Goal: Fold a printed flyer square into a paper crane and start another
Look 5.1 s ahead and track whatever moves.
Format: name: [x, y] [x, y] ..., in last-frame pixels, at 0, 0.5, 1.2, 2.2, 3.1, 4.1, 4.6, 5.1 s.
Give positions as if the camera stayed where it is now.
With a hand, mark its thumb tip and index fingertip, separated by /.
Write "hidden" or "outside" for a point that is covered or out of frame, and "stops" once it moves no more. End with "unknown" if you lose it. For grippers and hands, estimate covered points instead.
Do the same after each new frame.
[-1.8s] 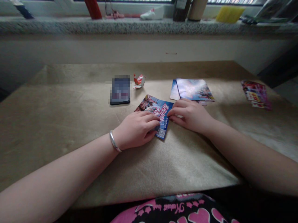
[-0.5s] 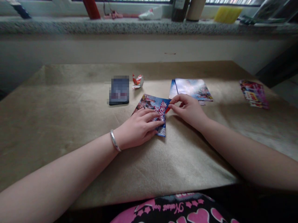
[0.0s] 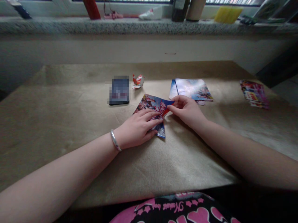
left hand: [157, 131]/[162, 123] [155, 128]/[160, 116] [159, 142]/[162, 103] [156, 132]/[164, 122] [150, 122]/[161, 110] [151, 118]/[158, 111] [156, 118]/[159, 115] [159, 119]/[159, 115]
right hand: [166, 107]/[169, 104] [166, 111]/[170, 107] [164, 116]/[163, 111] [166, 110]/[168, 109] [166, 114]/[168, 110] [166, 116]/[159, 116] [161, 119]/[162, 112] [164, 114]/[164, 115]

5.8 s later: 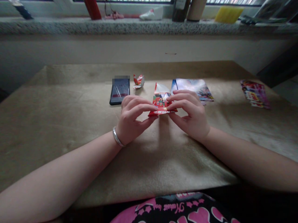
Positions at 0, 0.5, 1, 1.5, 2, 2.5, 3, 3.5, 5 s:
colorful printed flyer square: [161, 102] [161, 103] [162, 104] [161, 104] [161, 105] [160, 104] [158, 104] [159, 103] [159, 108]
left hand: [159, 115]/[155, 113] [157, 116]/[155, 115] [156, 116]/[154, 114] [154, 115]/[153, 115] [154, 115]/[151, 114] [157, 116]/[156, 118] [159, 119]/[158, 119] [159, 116]/[156, 117] [159, 119]/[154, 121]
right hand: [170, 112]/[168, 113] [168, 116]/[167, 114] [169, 115]/[169, 115] [171, 117]/[171, 116] [171, 116]/[170, 116] [169, 118]/[168, 119] [165, 119]/[164, 120] [164, 117]/[162, 118] [165, 116]/[164, 117]

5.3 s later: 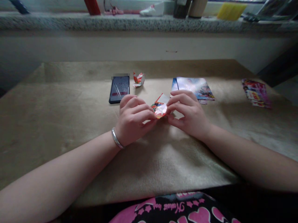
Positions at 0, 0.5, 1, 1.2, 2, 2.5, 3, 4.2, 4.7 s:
colorful printed flyer square: [160, 107] [160, 107] [160, 106] [161, 106] [160, 100] [160, 107] [161, 111] [157, 110] [156, 109]
left hand: [160, 118]/[155, 121] [159, 118]/[154, 121] [159, 119]/[155, 122] [159, 119]/[155, 121] [148, 111]/[152, 114] [153, 118]/[156, 116] [149, 121]/[156, 120] [155, 125]/[159, 116] [154, 125]/[160, 116]
right hand: [169, 114]/[168, 116] [171, 113]/[169, 114] [170, 113]/[168, 114] [170, 114]/[167, 115] [172, 111]/[171, 112] [171, 110]/[170, 109] [171, 116]/[171, 117] [171, 116]/[168, 118] [170, 109]/[169, 109]

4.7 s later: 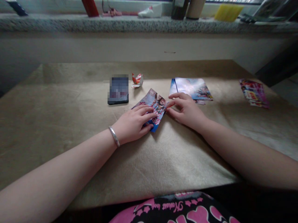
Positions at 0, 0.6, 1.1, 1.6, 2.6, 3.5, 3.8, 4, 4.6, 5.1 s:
colorful printed flyer square: [154, 109] [154, 109] [154, 112] [154, 113] [154, 118] [155, 113] [158, 113] [157, 110] [159, 107] [159, 107]
left hand: [152, 125]/[158, 116] [155, 126]/[159, 117] [157, 129]/[162, 121] [157, 131]/[160, 119] [157, 130]/[160, 104] [152, 115]/[154, 113] [154, 116]/[155, 116] [154, 115]/[155, 115] [154, 115]/[154, 118] [154, 115]/[153, 116]
right hand: [168, 110]/[167, 109] [169, 107]/[170, 106] [169, 106]/[169, 107] [168, 108]/[171, 97] [167, 118]/[168, 118] [165, 122]/[162, 118] [164, 118]/[163, 115] [166, 115]/[165, 117] [164, 118]/[163, 114] [165, 119]/[162, 115]

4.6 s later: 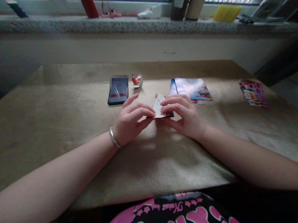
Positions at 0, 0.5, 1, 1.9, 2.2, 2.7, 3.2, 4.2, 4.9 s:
colorful printed flyer square: [159, 108] [159, 108] [159, 108] [158, 108] [158, 107] [158, 111] [158, 114] [160, 112] [160, 108]
right hand: [163, 119]/[162, 115] [165, 120]/[162, 116] [166, 118]/[164, 115] [167, 117]/[165, 118] [168, 116]/[167, 116] [164, 117]/[162, 118] [163, 117]/[163, 119] [168, 116]/[168, 118] [172, 112]/[171, 115]

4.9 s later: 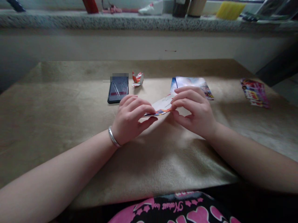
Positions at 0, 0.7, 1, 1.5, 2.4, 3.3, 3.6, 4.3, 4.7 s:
colorful printed flyer square: [161, 107] [158, 106] [159, 108] [157, 108] [153, 111] stops
left hand: [157, 117]/[154, 115] [149, 113]/[150, 116] [153, 118]/[159, 113] [154, 127]/[162, 106] [155, 128]/[160, 121] [157, 133]/[161, 118] [157, 131]/[160, 117] [156, 131]/[157, 102] [157, 129]/[156, 112]
right hand: [173, 110]/[172, 114] [172, 109]/[170, 109] [172, 108]/[169, 106] [173, 113]/[170, 114] [168, 122]/[166, 120] [168, 111]/[166, 110] [169, 107]/[168, 106] [166, 107]/[167, 99] [167, 106]/[167, 103]

